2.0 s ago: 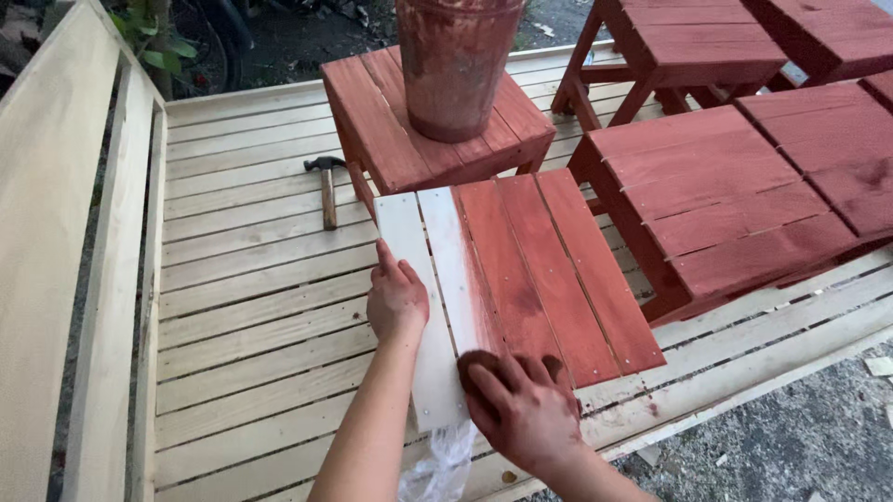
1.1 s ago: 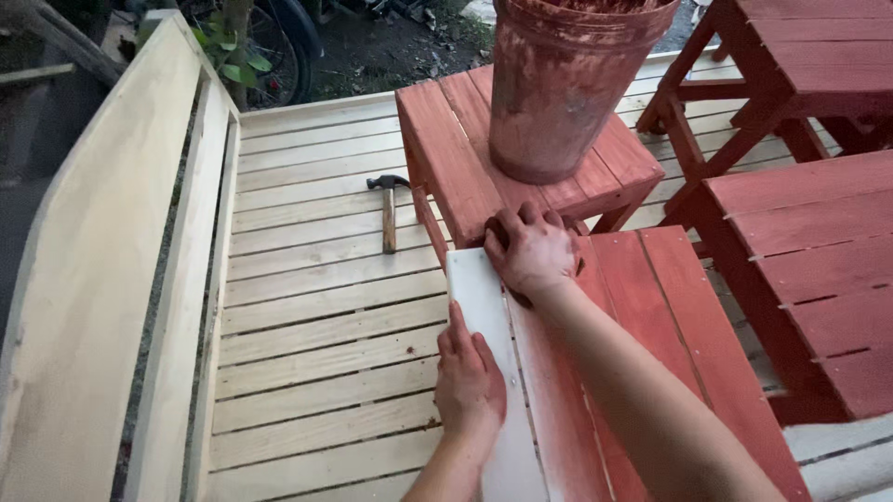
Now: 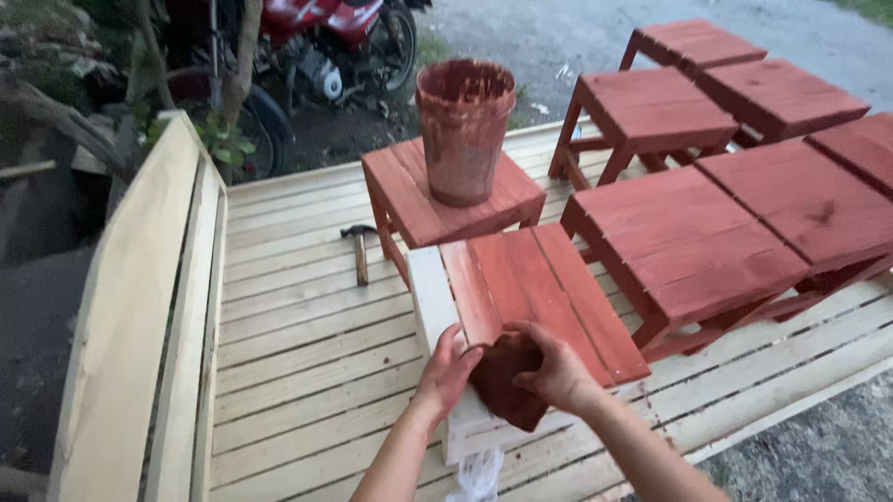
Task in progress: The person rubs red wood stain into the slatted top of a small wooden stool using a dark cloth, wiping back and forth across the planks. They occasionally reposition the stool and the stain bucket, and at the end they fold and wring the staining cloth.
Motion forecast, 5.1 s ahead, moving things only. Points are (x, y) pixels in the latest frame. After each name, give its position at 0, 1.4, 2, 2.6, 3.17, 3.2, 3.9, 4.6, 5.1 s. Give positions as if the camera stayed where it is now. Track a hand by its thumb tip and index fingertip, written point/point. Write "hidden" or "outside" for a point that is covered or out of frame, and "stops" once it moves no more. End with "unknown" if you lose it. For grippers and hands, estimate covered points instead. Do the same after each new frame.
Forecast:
dark brown staining cloth: (508, 379) (504, 368) (479, 295) (487, 328) (515, 374) (512, 366) (503, 337) (511, 342) (496, 305)
left hand: (485, 344)/(461, 317) (426, 318)/(413, 308) (432, 347)/(414, 331) (425, 334)/(410, 319) (434, 344)/(417, 330) stops
right hand: (518, 384)/(507, 329) (473, 419)/(468, 352) (452, 302)/(456, 263) (455, 333)/(461, 296) (475, 361)/(470, 331) (473, 350)/(466, 325) (464, 325)/(465, 306) (472, 329)/(471, 318) (456, 294)/(453, 284)

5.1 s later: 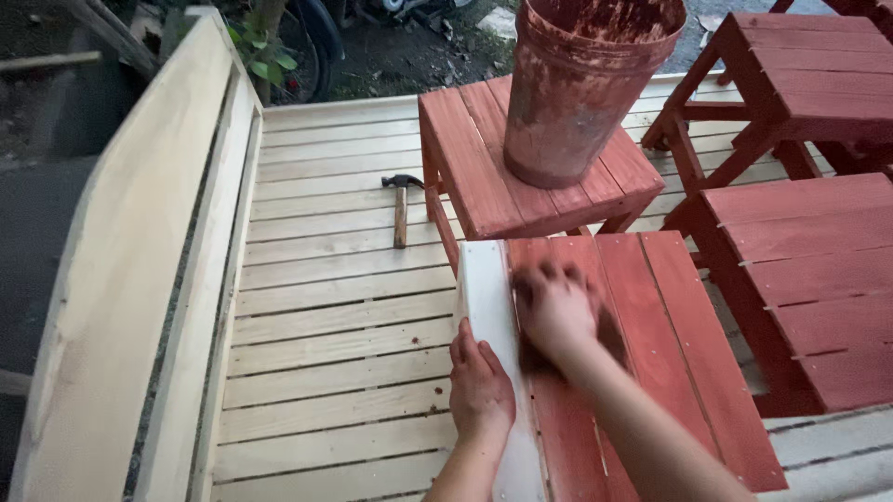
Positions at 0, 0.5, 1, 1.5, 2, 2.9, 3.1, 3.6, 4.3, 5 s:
dark brown staining cloth: (565, 318) (555, 274) (579, 311) (595, 352) (588, 316) (620, 368) (600, 282) (594, 351) (572, 388) (576, 375)
left hand: (483, 345)/(465, 322) (483, 347)/(462, 323) (484, 348)/(463, 325) (485, 347)/(466, 324) (484, 346)/(463, 323) (485, 348)/(464, 325) (483, 349)/(462, 327) (486, 347)/(464, 324) (482, 328)/(463, 307) (492, 362)/(469, 345)
right hand: (516, 294)/(514, 279) (511, 249)/(517, 235) (533, 289)/(540, 269) (555, 324)/(558, 306) (552, 291)/(551, 270) (579, 334)/(577, 311) (562, 255)/(573, 238) (546, 318)/(545, 297) (524, 356)/(527, 332) (524, 332)/(534, 315)

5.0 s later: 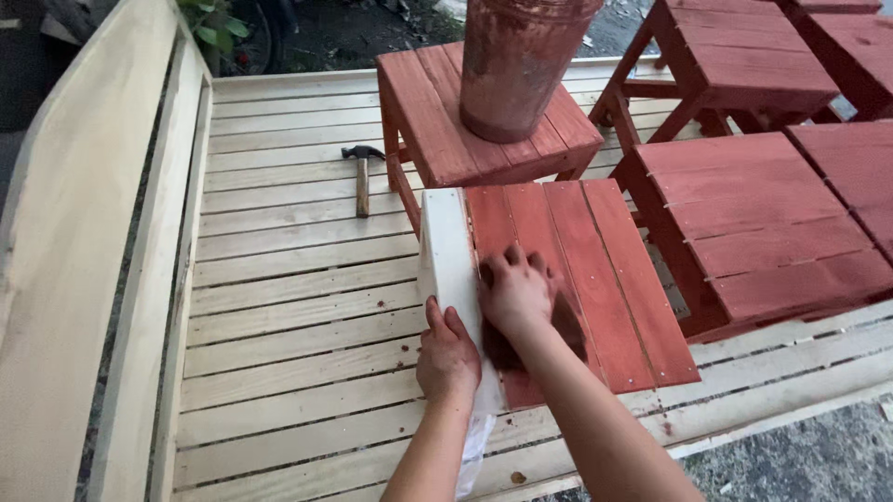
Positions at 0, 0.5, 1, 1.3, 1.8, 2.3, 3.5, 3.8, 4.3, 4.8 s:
dark brown staining cloth: (527, 318) (549, 396) (518, 308) (524, 329) (499, 207) (519, 318) (490, 234) (523, 355) (514, 299) (492, 215)
left hand: (452, 311)/(431, 299) (450, 313)/(431, 301) (448, 307)/(428, 297) (452, 313)/(433, 301) (456, 329)/(433, 315) (451, 311)/(431, 301) (450, 318)/(430, 307) (444, 308)/(427, 299) (449, 323)/(429, 310) (447, 327)/(425, 315)
right hand: (480, 282)/(490, 267) (501, 366)/(502, 347) (480, 306)/(494, 265) (490, 336)/(500, 288) (468, 198)/(476, 176) (490, 324)/(490, 294) (461, 232)/(469, 214) (489, 367)/(489, 332) (481, 297)/(483, 274) (460, 202)/(472, 183)

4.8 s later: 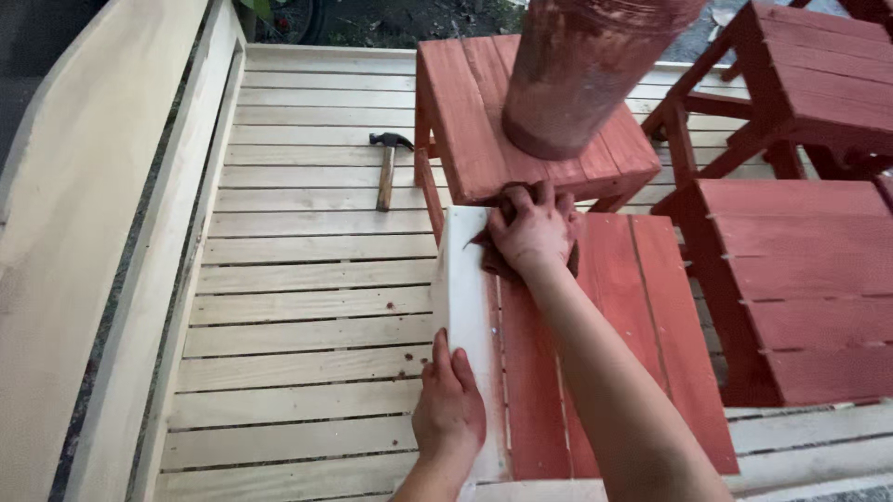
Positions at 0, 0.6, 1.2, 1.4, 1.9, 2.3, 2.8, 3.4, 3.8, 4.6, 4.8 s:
dark brown staining cloth: (525, 234) (599, 440) (539, 439) (691, 445) (611, 441) (563, 440) (702, 456) outside (728, 498) (623, 474) (630, 489)
left hand: (459, 354)/(438, 334) (455, 330)/(439, 311) (452, 332)/(438, 317) (452, 333)/(437, 317) (452, 334)/(440, 317) (453, 331)/(443, 316) (456, 335)/(442, 321) (635, 470)/(633, 428) (467, 347)/(448, 316) (461, 359)/(446, 327) (463, 361)/(446, 331)
right hand: (491, 216)/(506, 195) (559, 441)/(572, 405) (509, 450)/(514, 421) (671, 424)/(695, 412) (594, 440)/(602, 411) (472, 434)/(484, 418) (769, 464)/(772, 439) outside/(701, 459) (724, 476)/(704, 453) (585, 444)/(615, 420) (576, 443)/(595, 422)

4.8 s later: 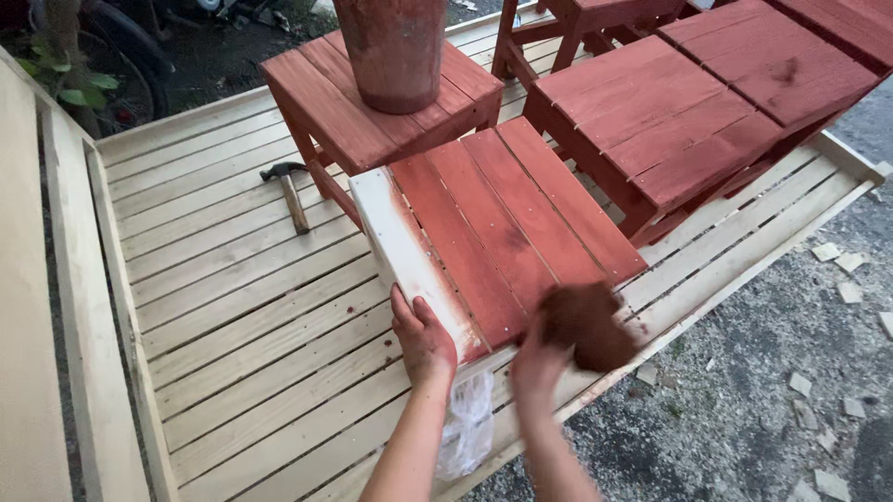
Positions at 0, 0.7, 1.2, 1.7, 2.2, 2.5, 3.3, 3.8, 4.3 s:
dark brown staining cloth: (586, 326) (520, 367) (572, 337) (551, 339) (623, 275) (634, 259) (493, 365) (420, 333) (398, 312)
partly stained wooden stool: (491, 237) (493, 234) (492, 238) (493, 219) (495, 215) (491, 214) (484, 224) stops
left hand: (416, 299)/(393, 286) (415, 300)/(392, 286) (414, 304)/(390, 290) (436, 294)/(403, 286) (436, 300)/(403, 290) (432, 297)/(402, 288) (420, 285)/(386, 273) (391, 290)/(428, 278) (456, 317)/(409, 284)
right hand: (534, 317)/(540, 293) (491, 361)/(496, 357) (566, 298)/(559, 309) (525, 345)/(531, 315) (580, 243)/(589, 219) (609, 212)/(600, 241) (493, 358)/(488, 353) (414, 268)/(401, 269) (487, 221)/(498, 187)

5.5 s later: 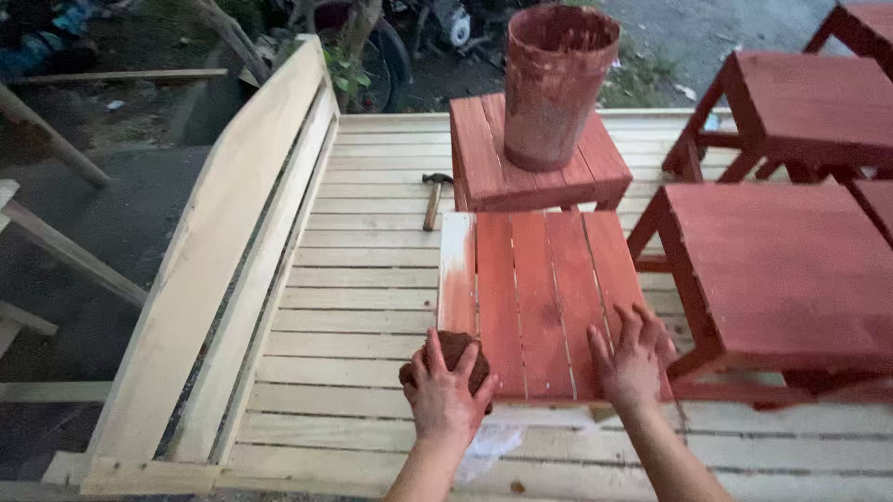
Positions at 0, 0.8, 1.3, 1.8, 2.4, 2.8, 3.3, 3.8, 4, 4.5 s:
dark brown staining cloth: (446, 365) (441, 382) (446, 350) (447, 344) (445, 399) (455, 334) (454, 352) (448, 363) (453, 324) (460, 297)
left hand: (492, 380)/(475, 339) (475, 385)/(463, 372) (472, 324)/(460, 311) (478, 316)/(465, 291) (480, 402)/(470, 379) (483, 312)/(471, 288) (481, 328)/(474, 303) (480, 349)/(467, 330) (481, 299)/(468, 288) (487, 279)/(478, 260)
right hand: (591, 333)/(619, 307) (589, 342)/(618, 313) (599, 338)/(627, 310) (495, 366)/(521, 328) (517, 356)/(543, 321) (539, 348)/(561, 316) (531, 353)/(553, 318) (525, 345)/(546, 307) (529, 361)/(551, 321) (504, 250)/(510, 234)

